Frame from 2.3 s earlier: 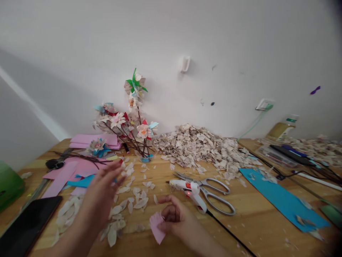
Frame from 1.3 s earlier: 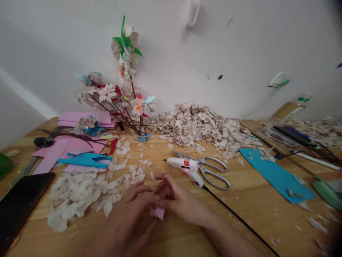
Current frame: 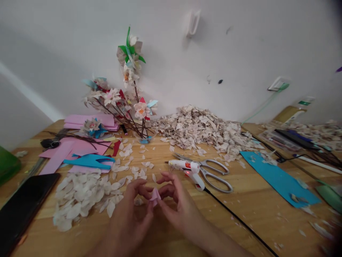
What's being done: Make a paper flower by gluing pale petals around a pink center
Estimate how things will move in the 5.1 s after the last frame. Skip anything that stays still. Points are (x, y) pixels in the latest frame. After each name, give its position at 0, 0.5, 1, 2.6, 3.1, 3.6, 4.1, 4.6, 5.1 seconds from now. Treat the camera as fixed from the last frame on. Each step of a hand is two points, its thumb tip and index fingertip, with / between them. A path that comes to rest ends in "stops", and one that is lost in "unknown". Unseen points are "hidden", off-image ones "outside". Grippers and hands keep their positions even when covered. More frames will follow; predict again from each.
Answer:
small fringed pink paper piece: (155, 197) (153, 203) (158, 216) (158, 202) stops
white hot glue gun: (189, 168) (189, 168) (189, 168) (184, 190) (177, 193) (177, 192) (176, 193) (175, 193) (179, 191)
left hand: (150, 200)/(148, 183) (147, 192)/(138, 178) (150, 208)/(155, 187) (148, 204)/(153, 183) stops
right hand: (156, 199)/(161, 175) (160, 205)/(161, 187) (163, 211)/(156, 215) (186, 203)/(184, 198) (176, 204)/(179, 201) (177, 204)/(181, 202) unknown

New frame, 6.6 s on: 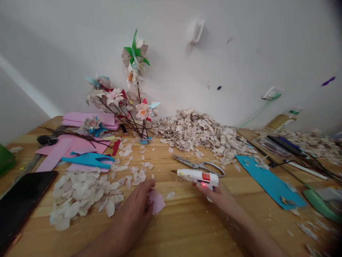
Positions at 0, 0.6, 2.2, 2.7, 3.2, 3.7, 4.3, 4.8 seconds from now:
white hot glue gun: (198, 177) (184, 203) (179, 198) (184, 181) (188, 167) stops
left hand: (146, 202)/(154, 184) (147, 203)/(153, 182) (150, 203)/(156, 183) (148, 205)/(155, 184) (146, 202)/(152, 183) (146, 190)/(141, 175) (145, 192)/(141, 179) (147, 197)/(147, 182)
right hand: (195, 183)/(190, 178) (185, 218)/(184, 214) (180, 208)/(182, 204) unknown

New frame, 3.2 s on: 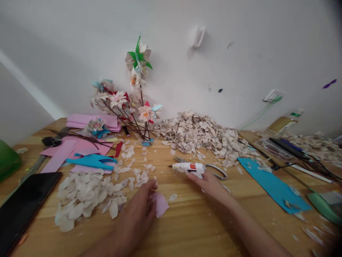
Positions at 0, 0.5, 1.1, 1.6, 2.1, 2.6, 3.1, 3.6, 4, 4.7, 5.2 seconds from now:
small fringed pink paper piece: (160, 204) (159, 200) (157, 199) (160, 199) (159, 207) (159, 204) (161, 210) (160, 213) (160, 212) (159, 215) (160, 207)
left hand: (150, 204)/(155, 185) (149, 191)/(144, 177) (148, 194)/(145, 181) (150, 199)/(150, 184) (150, 203)/(153, 187) (144, 193)/(144, 181) (160, 195)/(154, 183) (161, 198)/(153, 185) (160, 196)/(150, 184) (161, 198)/(150, 186) (161, 194)/(149, 184)
right hand: (187, 173)/(184, 170) (204, 169)/(214, 153) (165, 198)/(162, 189) (163, 198)/(165, 189) (167, 196)/(166, 194) (165, 201)/(167, 197) (164, 203)/(172, 195) (163, 207)/(170, 199) (167, 201)/(171, 197) (159, 209)/(168, 201) (161, 203)/(171, 196)

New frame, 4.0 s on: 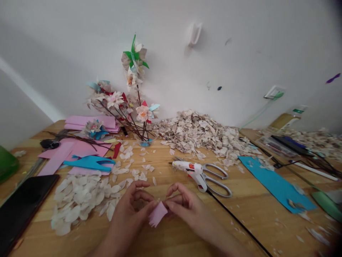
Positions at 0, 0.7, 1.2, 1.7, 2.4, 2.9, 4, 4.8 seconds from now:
small fringed pink paper piece: (158, 214) (156, 218) (157, 209) (159, 209) (155, 213) (156, 198) (158, 198) (151, 194)
left hand: (158, 198)/(148, 186) (158, 199)/(147, 187) (158, 196)/(146, 185) (160, 198)/(150, 182) (158, 199)/(144, 186) (158, 198)/(144, 181) (147, 191)/(141, 175) (150, 192)/(140, 179)
right hand: (164, 202)/(169, 199) (156, 211)/(166, 203) (158, 204)/(169, 197) (156, 210)/(167, 199) (151, 219)/(162, 200) (161, 196)/(170, 189) (163, 192)/(172, 183) (210, 174)/(220, 164)

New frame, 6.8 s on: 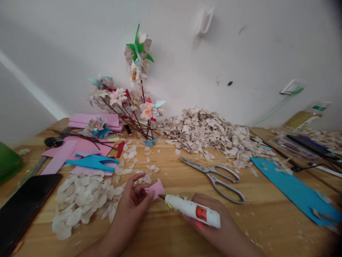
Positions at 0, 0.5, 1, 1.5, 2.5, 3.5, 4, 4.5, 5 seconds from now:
small fringed pink paper piece: (156, 191) (157, 193) (158, 195) (157, 194) (157, 193) (159, 197) (157, 192) (160, 198) (158, 195)
white hot glue gun: (192, 211) (192, 210) (192, 210) (193, 213) (194, 212) (195, 208) (196, 211) (197, 208) (201, 182)
left hand: (155, 190)/(145, 176) (157, 192)/(148, 176) (159, 193)/(150, 177) (157, 192)/(148, 176) (158, 192)/(149, 177) (161, 195)/(152, 181) (157, 191)/(148, 176) (158, 194)/(150, 179) (157, 193)/(149, 178)
right hand: (187, 213)/(195, 222) (189, 214)/(198, 222) (189, 212)/(197, 221) (192, 216)/(201, 225) (196, 214)/(204, 224) (193, 210)/(199, 220) (197, 214)/(206, 224) (194, 207)/(200, 219) (195, 186)/(198, 183)

